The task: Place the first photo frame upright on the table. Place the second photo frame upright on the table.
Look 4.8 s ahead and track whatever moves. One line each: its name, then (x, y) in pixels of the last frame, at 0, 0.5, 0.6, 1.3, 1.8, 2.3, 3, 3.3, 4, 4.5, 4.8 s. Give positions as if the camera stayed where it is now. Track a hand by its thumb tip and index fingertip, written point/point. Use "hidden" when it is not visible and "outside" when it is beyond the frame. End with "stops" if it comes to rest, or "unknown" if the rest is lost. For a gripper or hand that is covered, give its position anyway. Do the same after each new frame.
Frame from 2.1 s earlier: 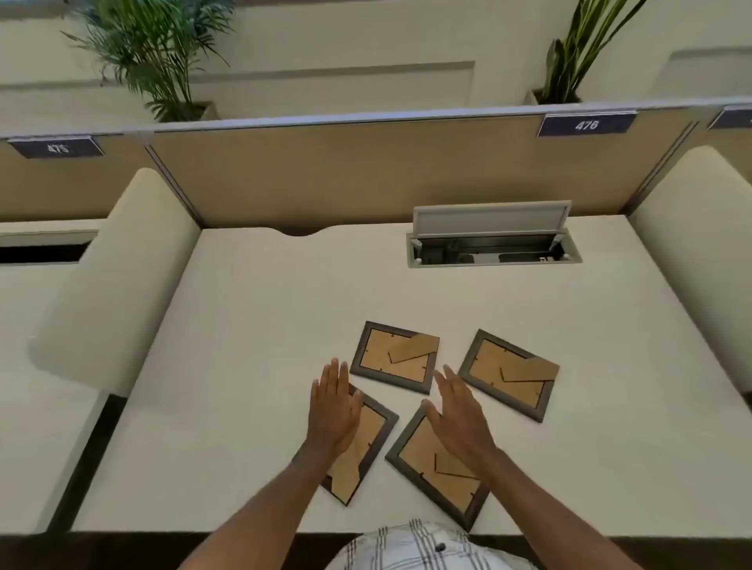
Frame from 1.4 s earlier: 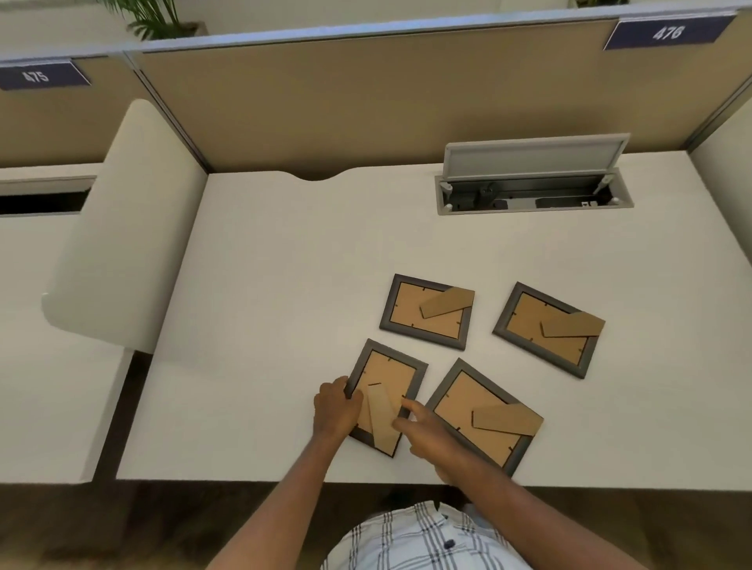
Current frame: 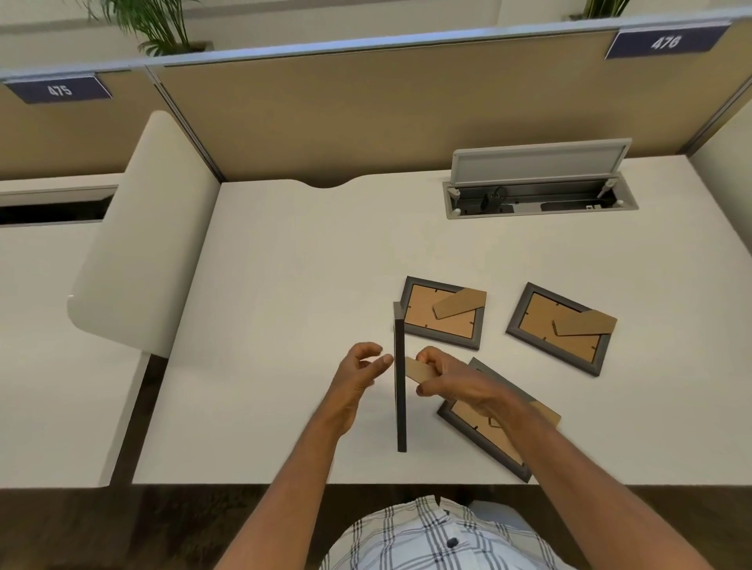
black photo frame with birthday picture: (401, 376) (400, 386) (398, 382) (379, 379) stops
brown photo frame with blue floral picture: (496, 423) (496, 423) (496, 423) (496, 423) (496, 423) (496, 423) (499, 413) (509, 420) (507, 419) (506, 415) (506, 410)
left hand: (392, 354)/(386, 348) (384, 359)/(390, 355) (379, 362)/(384, 356) (366, 375)/(366, 363) (364, 374)/(361, 359) (353, 406)/(333, 417) (466, 413)/(440, 398) (466, 412)/(456, 411) (472, 418)/(451, 407) (472, 414)/(453, 405) (455, 389)/(458, 398)
right hand: (415, 395)/(416, 375) (409, 393)/(391, 363) (410, 381)/(398, 357) (421, 364)/(404, 366) (427, 367)/(409, 365) (498, 388)/(492, 375) (495, 466)/(514, 403) (511, 469)/(519, 408) (516, 427)/(527, 379) (524, 420)/(520, 411) (546, 398)/(536, 393)

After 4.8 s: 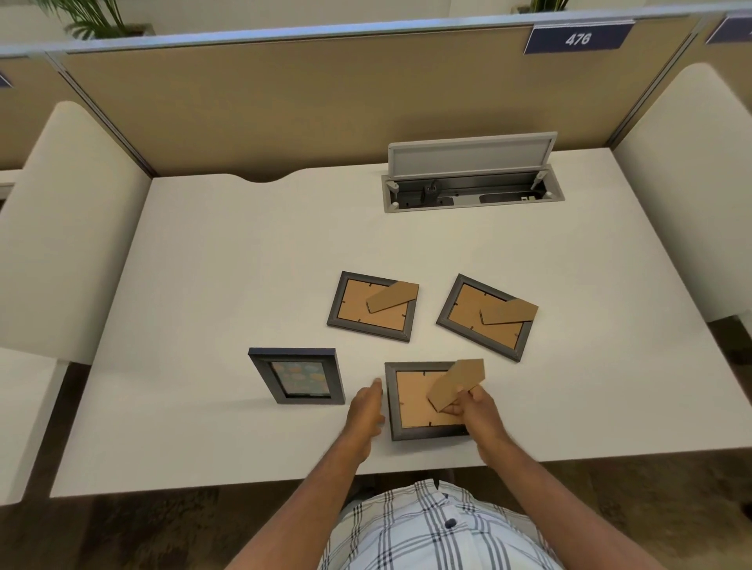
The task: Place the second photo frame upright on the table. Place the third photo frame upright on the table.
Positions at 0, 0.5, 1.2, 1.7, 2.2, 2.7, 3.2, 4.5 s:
brown photo frame with blue floral picture: (429, 400) (430, 390) (416, 386) stops
brown photo frame with donut picture: (374, 307) (374, 307) (374, 307) (374, 307) (374, 307) (373, 310) (372, 308) (381, 274)
left hand: (378, 382)/(383, 390) (408, 369)/(407, 363) (397, 375)/(390, 377) (396, 368)/(379, 354) (373, 294)/(371, 285) (353, 276)/(334, 284) (351, 279)/(339, 294) (364, 247)/(357, 251)
right hand: (462, 386)/(456, 381) (429, 379)/(425, 393) (419, 348)/(415, 372) (422, 343)/(411, 367) (432, 311)/(425, 320) (418, 289)/(415, 300) (416, 288)/(409, 295) (386, 287)/(383, 271)

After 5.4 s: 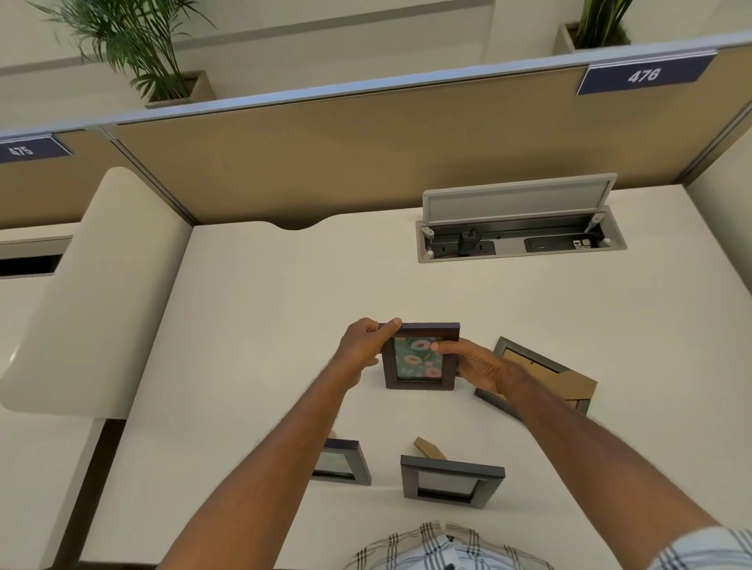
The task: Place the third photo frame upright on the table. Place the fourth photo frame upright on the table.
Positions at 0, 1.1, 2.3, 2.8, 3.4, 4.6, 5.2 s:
brown photo frame with blue floral picture: (537, 384) (532, 397) (564, 413) (565, 404) (592, 399) (585, 399) (583, 399)
left hand: (398, 318)/(385, 338) (434, 333)/(442, 330) (554, 410)/(528, 409) (588, 402)/(566, 380) (565, 354)/(554, 385) (559, 382)/(573, 385) (553, 381)/(567, 380)
right hand: (429, 351)/(422, 338) (545, 438)/(540, 427) (612, 462)/(621, 431) (591, 444)/(596, 414) (612, 421)/(603, 404) (606, 409)/(596, 389) (601, 414)/(594, 385)

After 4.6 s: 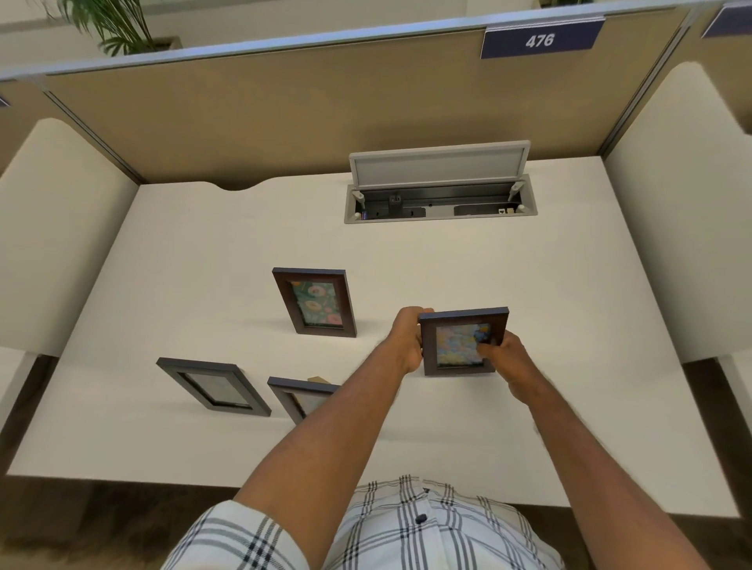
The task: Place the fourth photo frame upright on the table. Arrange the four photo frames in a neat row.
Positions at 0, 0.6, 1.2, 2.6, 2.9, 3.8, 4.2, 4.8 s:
black photo frame with birthday picture: (216, 387) (216, 387) (216, 387) (212, 386) (226, 387) (173, 283) (163, 231) (163, 229)
left hand: (427, 322)/(436, 323) (423, 321)/(433, 319) (413, 271)/(418, 264) (143, 354)/(171, 357) (139, 358)/(185, 368) (88, 248)/(133, 252) (102, 202)/(124, 200) (113, 206)/(132, 203)
right hand: (477, 351)/(473, 334) (472, 355)/(474, 331) (497, 374)/(521, 360) (168, 404)/(203, 355) (216, 397)/(246, 371) (184, 292)/(187, 275) (178, 241)/(182, 226) (180, 240)/(189, 228)

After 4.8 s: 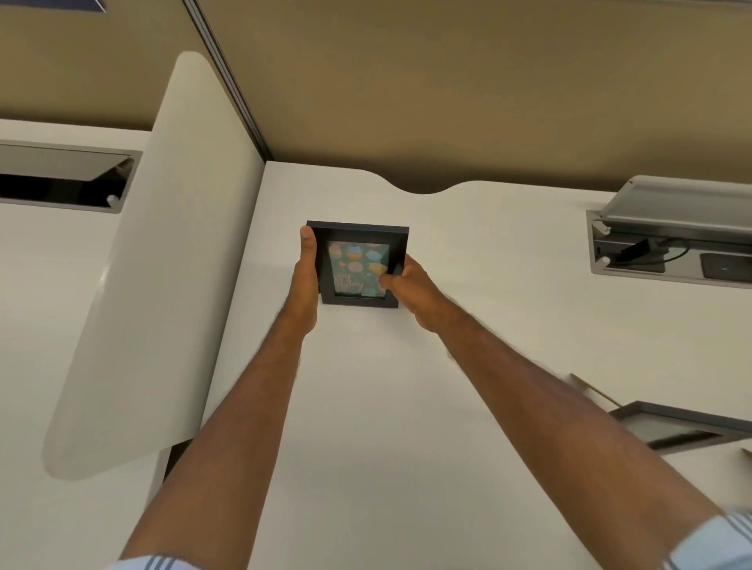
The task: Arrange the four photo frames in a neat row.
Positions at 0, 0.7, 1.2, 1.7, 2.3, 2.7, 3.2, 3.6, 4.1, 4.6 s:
brown photo frame with donut picture: (672, 428) (672, 428) (642, 436) (612, 412) (478, 309) (456, 276) (448, 274) stops
left hand: (305, 232)/(339, 231) (336, 313)/(333, 303) (621, 437)/(589, 409) (594, 397)/(585, 412) (445, 301)/(444, 297) (323, 286)/(306, 273) (328, 277)/(325, 266) stops
right hand: (378, 282)/(380, 258) (453, 325)/(465, 290) outside (664, 426)/(650, 400) (505, 338)/(488, 313) (483, 302)/(469, 280) (473, 297)/(460, 278) (474, 293)/(461, 273) stops

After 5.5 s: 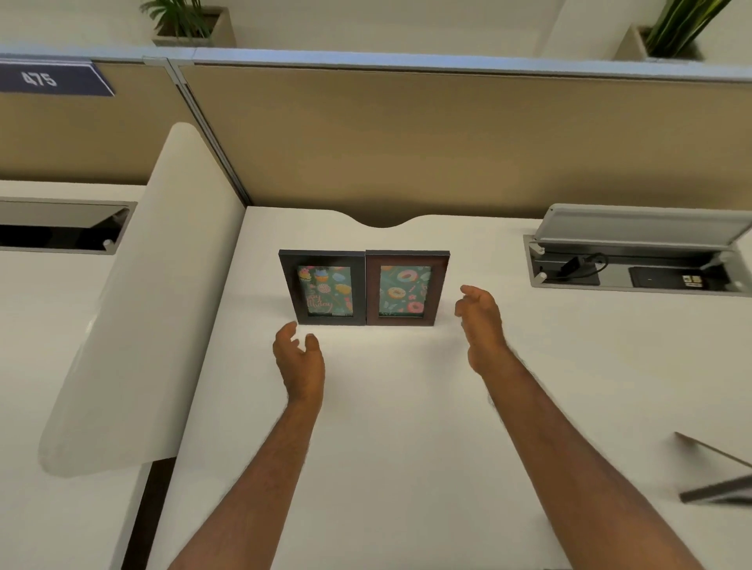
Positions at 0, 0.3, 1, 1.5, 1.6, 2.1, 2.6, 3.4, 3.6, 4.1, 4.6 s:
brown photo frame with blue floral picture: outside outside outside (636, 522) (616, 472) (516, 317) (497, 298) (491, 296) stops
left hand: (310, 337)/(296, 324) (432, 405)/(440, 401) outside/(604, 558) (591, 514)/(579, 477) (566, 467)/(557, 438) (347, 332)/(334, 319) (318, 317)/(299, 300) (319, 315)/(298, 298) (319, 317)/(297, 300) (318, 318)/(298, 300) (318, 319)/(291, 301)
right hand: (459, 309)/(460, 288) (542, 367)/(530, 345) outside (649, 534)/(627, 497) (627, 489)/(605, 455) (533, 326)/(520, 311) (514, 305)/(506, 292) (507, 306)/(501, 292) stops

